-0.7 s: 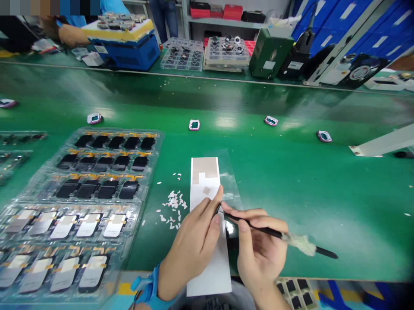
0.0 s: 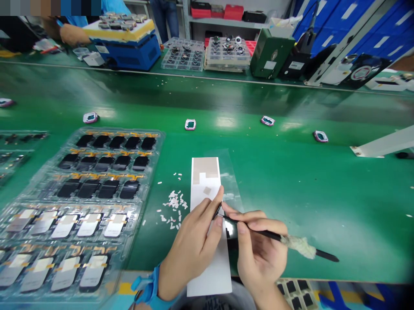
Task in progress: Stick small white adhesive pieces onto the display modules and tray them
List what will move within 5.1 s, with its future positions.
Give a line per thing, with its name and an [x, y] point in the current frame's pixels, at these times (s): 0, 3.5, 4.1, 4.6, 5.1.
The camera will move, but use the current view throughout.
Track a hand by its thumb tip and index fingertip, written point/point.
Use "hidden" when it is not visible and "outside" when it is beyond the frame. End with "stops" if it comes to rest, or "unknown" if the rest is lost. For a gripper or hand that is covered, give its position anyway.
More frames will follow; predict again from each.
black tweezers with taped grip: [279, 238] hidden [214, 240] [215, 209] [234, 203]
display module with orange flex cable: [227, 227] [27, 193] stops
display module with orange flex cable: [69, 188] [196, 223] [196, 217] [189, 210] [201, 225]
left hand: [218, 216]/[226, 187] [195, 219]/[204, 218] [205, 208]/[210, 210] [192, 204]/[190, 199] [204, 216]/[199, 209]

